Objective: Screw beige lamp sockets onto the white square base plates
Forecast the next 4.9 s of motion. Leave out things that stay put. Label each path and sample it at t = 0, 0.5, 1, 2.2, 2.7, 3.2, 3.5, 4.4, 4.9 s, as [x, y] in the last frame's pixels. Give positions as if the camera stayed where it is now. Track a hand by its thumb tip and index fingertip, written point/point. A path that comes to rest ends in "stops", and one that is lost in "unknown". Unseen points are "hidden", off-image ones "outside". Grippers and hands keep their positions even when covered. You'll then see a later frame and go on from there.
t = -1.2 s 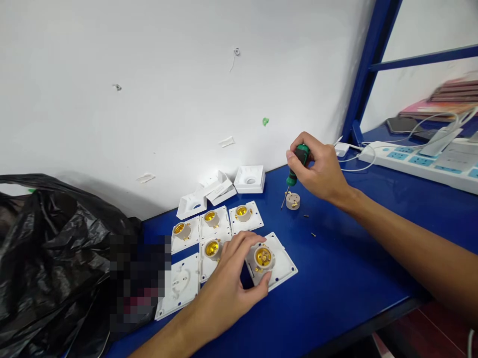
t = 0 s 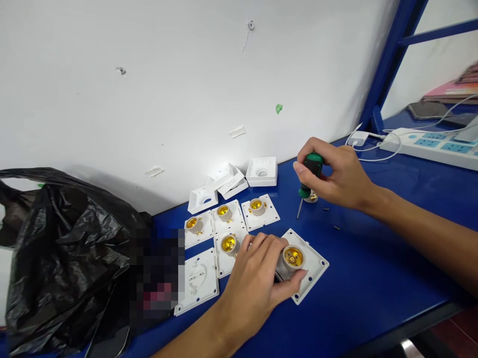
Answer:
green and black screwdriver: [308, 179] [305, 197] [307, 198] [319, 174] [320, 173] [316, 209] [311, 211] [307, 215] [305, 213]
beige lamp socket with brass insert: [292, 259] [291, 258] [291, 257] [282, 263] [281, 264] [285, 263] stops
white square base plate: [299, 266] [298, 265] [296, 263] [286, 266] [285, 266] [291, 266] stops
small metal screw: [336, 228] [336, 228] [336, 228] [336, 228] [336, 228] [287, 257] [284, 254] hidden hidden
left hand: [300, 269]/[292, 255] [294, 267]/[289, 255] [293, 265]/[288, 256] [287, 266]/[285, 254] [283, 267]/[282, 255] [296, 274]/[282, 261] stops
right hand: [292, 169]/[303, 172] [286, 191]/[293, 195] [287, 189]/[297, 194] [302, 175]/[312, 174] [302, 165]/[313, 168] [303, 187]/[310, 191] [298, 196]/[306, 198] [295, 200]/[302, 201] [298, 197]/[303, 197]

